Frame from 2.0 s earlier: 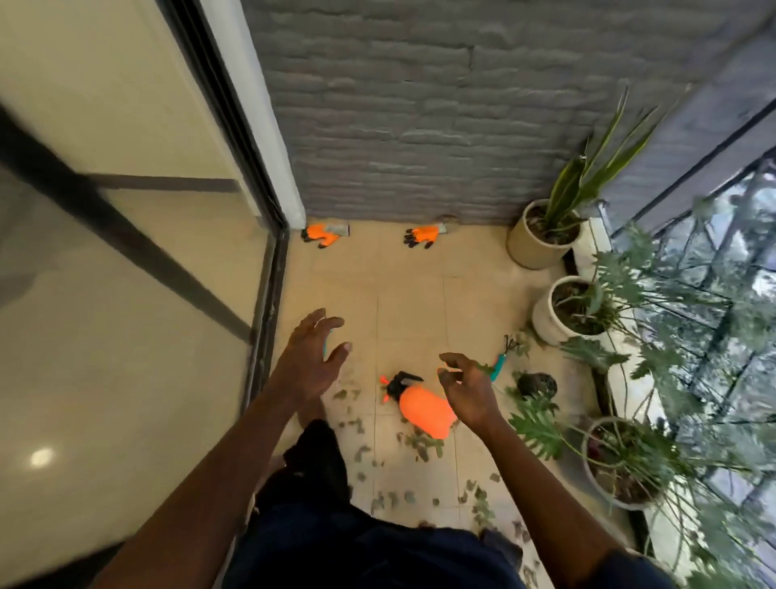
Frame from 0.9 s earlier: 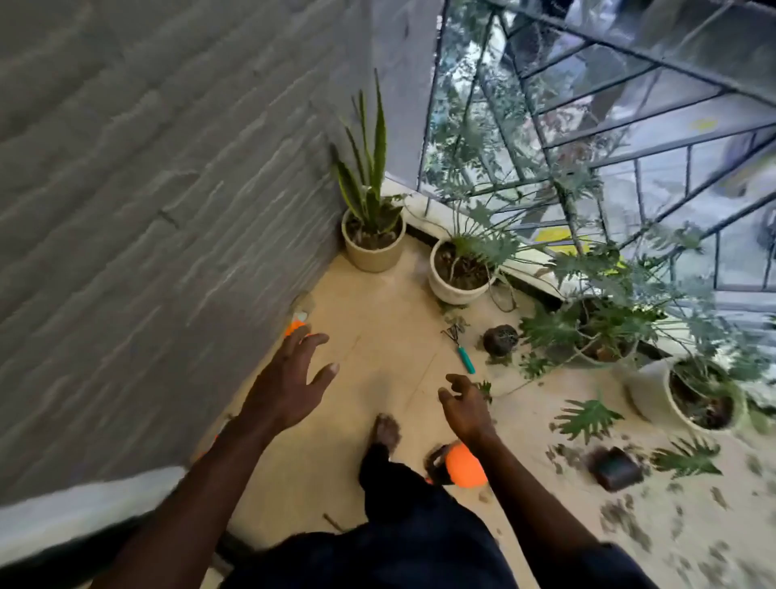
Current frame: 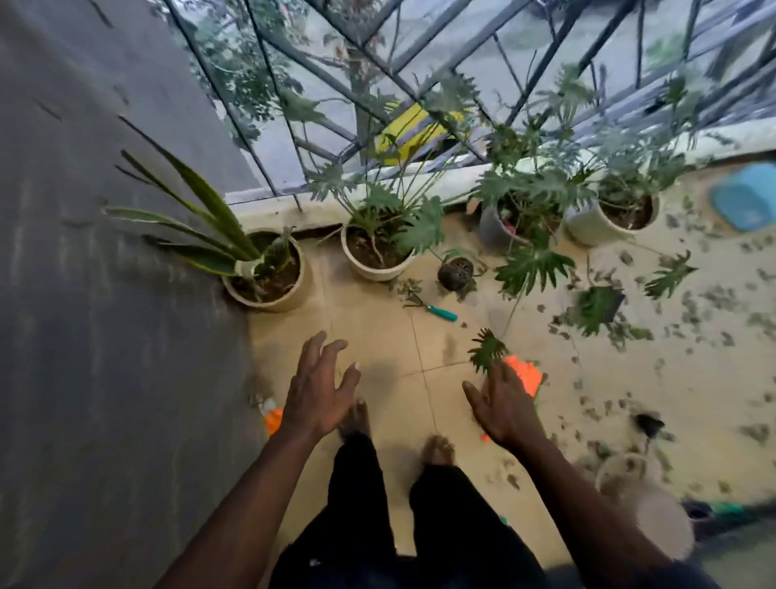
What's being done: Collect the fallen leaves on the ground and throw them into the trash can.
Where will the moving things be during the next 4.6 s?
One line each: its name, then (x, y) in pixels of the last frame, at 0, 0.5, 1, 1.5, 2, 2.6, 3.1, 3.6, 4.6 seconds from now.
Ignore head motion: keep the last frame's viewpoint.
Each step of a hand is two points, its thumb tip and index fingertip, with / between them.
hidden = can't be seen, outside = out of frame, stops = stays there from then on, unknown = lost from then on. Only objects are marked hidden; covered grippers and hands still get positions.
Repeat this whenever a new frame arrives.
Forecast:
teal-handled three-prong hand rake: (433, 310) (433, 310) (433, 310) (426, 306) (454, 314) (469, 319) stops
small black plastic pot with slotted base: (456, 274) (456, 274) (456, 274) (456, 274) (456, 274) (456, 274) (456, 274) (456, 274) (463, 252)
bunch of small dry green leaves: (406, 289) (406, 289) (406, 289) (406, 289) (419, 293) (427, 302) (427, 302) (431, 302) (436, 308)
left hand: (355, 365)/(346, 344) (388, 354)/(382, 334) (402, 323)/(400, 304) (399, 301)/(396, 279) (418, 288)/(415, 268) (438, 259)/(429, 239) (440, 273)/(439, 258) (434, 289)/(427, 269) (439, 314)/(443, 297)
right hand: (467, 383)/(485, 361) (435, 366)/(445, 356) (432, 327)/(441, 315) (425, 316)/(428, 303) (455, 324)/(457, 313) (432, 330)/(432, 314) (431, 328)/(430, 314) (433, 328)/(435, 313) (455, 256)/(480, 241)

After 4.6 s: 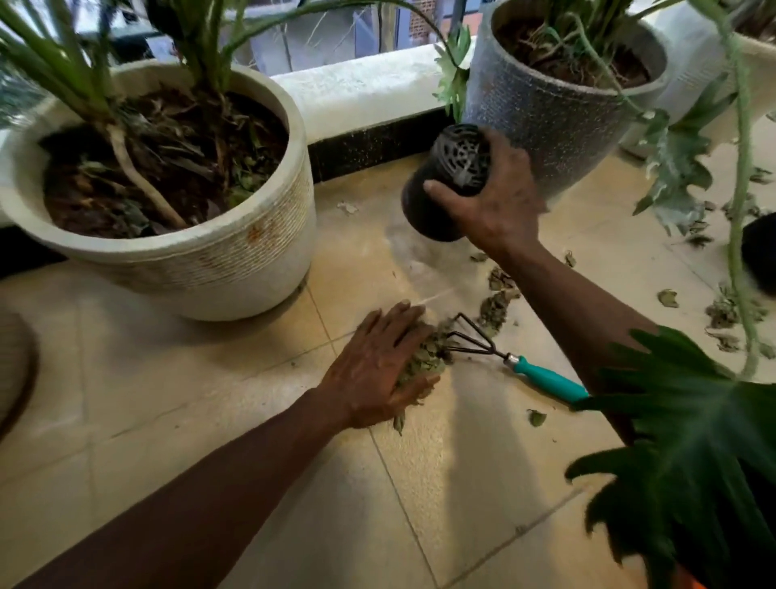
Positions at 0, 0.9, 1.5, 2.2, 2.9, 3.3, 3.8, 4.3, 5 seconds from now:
teal-handled three-prong hand rake: (519, 364) (519, 364) (519, 364) (519, 364) (516, 366) (529, 274) (486, 230) stops
small black plastic pot with slotted base: (447, 182) (432, 221) (372, 209) stops
bunch of small dry green leaves: (423, 358) (411, 360) (411, 360) (411, 360) (411, 360) (411, 360) (411, 360) (411, 360) (444, 374)
left hand: (434, 372)/(431, 322) (366, 241)/(352, 192) (409, 325)/(405, 293) (405, 318)/(399, 290) (402, 317)/(397, 292) (407, 325)/(401, 294) (408, 320)/(402, 292) (405, 316)/(396, 284) (461, 361)/(462, 309)
right hand: (431, 183)/(484, 131) (452, 254)/(471, 229) (439, 224)/(434, 197) (452, 211)/(451, 189) (486, 340)/(500, 328) (527, 279)/(520, 268) (487, 228)/(493, 223) (437, 299)/(452, 262) (457, 359)/(492, 316)

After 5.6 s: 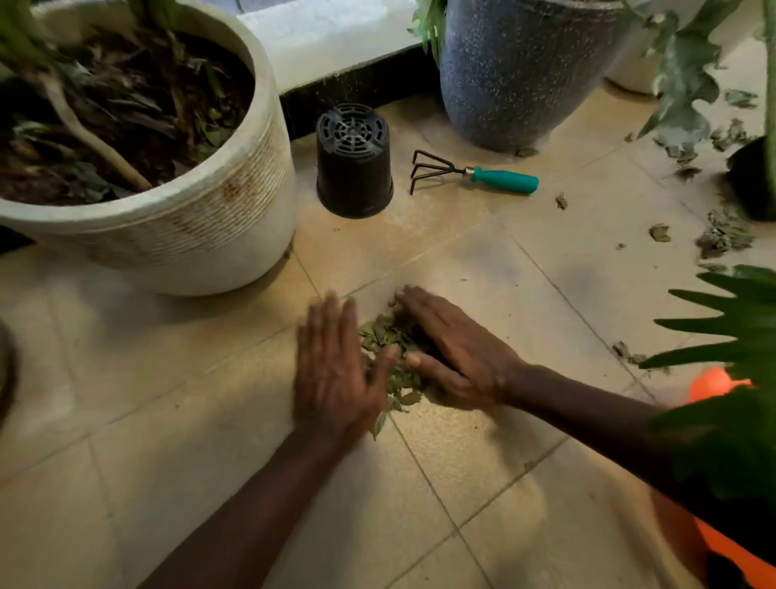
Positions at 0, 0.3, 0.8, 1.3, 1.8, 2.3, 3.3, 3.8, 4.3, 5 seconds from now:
bunch of small dry green leaves: (390, 356) (419, 355) (401, 335) (419, 310) (418, 294) (587, 353) hidden hidden hidden hidden
left hand: (391, 343)/(347, 295) (422, 390)/(390, 308) (427, 364)/(397, 312) (421, 306)/(404, 307) (394, 239)/(410, 275) (565, 274)/(580, 271) unknown
right hand: (407, 346)/(403, 288) (426, 405)/(440, 301) (400, 343)/(417, 322) (424, 289)/(430, 306) (433, 254)/(404, 264) (587, 267)/(579, 288) unknown

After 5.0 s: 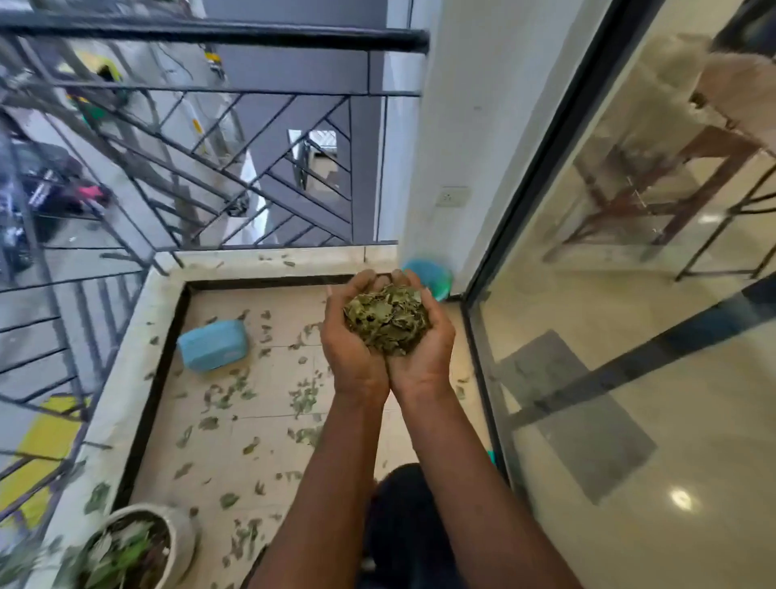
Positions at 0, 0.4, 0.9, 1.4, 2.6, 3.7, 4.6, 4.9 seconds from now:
bunch of small dry green leaves: (387, 317) (435, 250) (452, 233) (434, 248) (451, 202) hidden hidden hidden
left hand: (360, 278)/(380, 278) (428, 232)/(433, 225) (450, 213)/(451, 208) (432, 235)/(432, 238) (438, 185)/(417, 180) outside outside outside
right hand: (414, 288)/(402, 276) (451, 233)/(447, 220) (460, 226)/(459, 218) (442, 231)/(438, 233) (445, 197)/(440, 195) (303, 578)/(274, 587) outside outside

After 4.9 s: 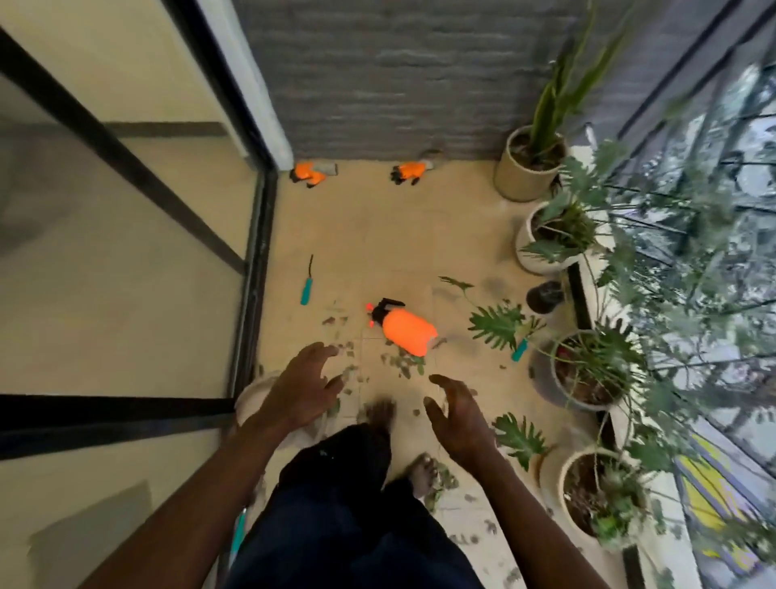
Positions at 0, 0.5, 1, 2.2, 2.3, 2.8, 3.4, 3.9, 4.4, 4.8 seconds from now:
orange pump spray bottle: (405, 329) (405, 329) (405, 329) (431, 258) stops
left hand: (341, 379)/(335, 351) (350, 348)/(340, 334) (374, 325)/(368, 312) (382, 301)/(377, 291) (379, 303)/(373, 293) (349, 315)/(339, 306) (324, 323)/(306, 316) (344, 337)/(336, 315) (358, 338)/(355, 316) (349, 304)/(333, 286)
right hand: (427, 404)/(432, 382) (394, 349)/(412, 327) (388, 335)/(403, 298) (409, 274)/(409, 257) (399, 292)/(398, 276) (361, 312)/(356, 292) (339, 340)/(328, 323) (342, 320)/(342, 304) (348, 309)/(349, 298) (391, 312)/(399, 303)

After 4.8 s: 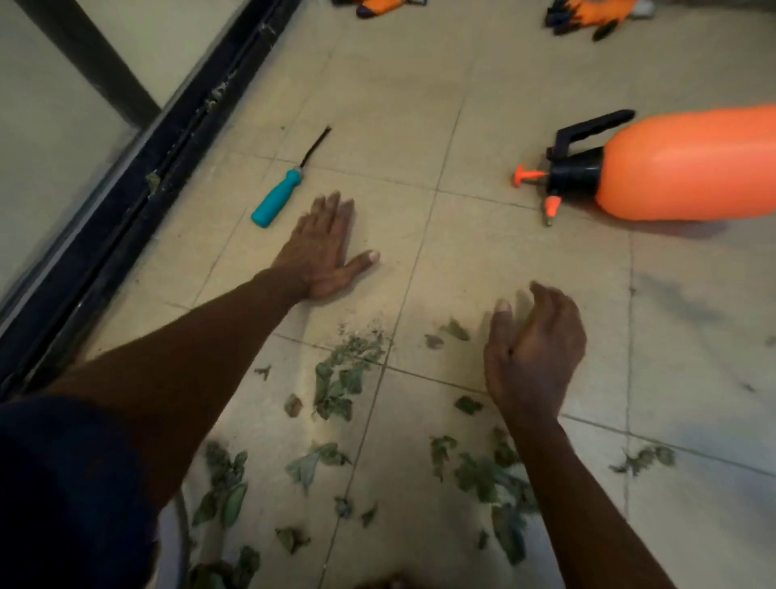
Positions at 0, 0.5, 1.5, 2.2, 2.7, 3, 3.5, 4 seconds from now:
bunch of wilted green leaf pieces: (487, 483) (487, 483) (487, 483) (387, 457) (388, 448) (374, 449) (372, 462) (407, 444)
left hand: (377, 255)/(348, 203) (437, 369)/(425, 304) (363, 342)/(330, 289) (284, 377)/(249, 337) (391, 483)/(382, 414) (262, 471)/(225, 433) (315, 470)/(303, 409) (422, 519)/(411, 403)
right hand: (507, 307)/(534, 288) (453, 371)/(473, 311) (469, 420)/(525, 387) (389, 475)/(398, 389) (358, 490)/(397, 400) (350, 497)/(396, 397) (358, 496)/(391, 404) (418, 442)/(434, 391)

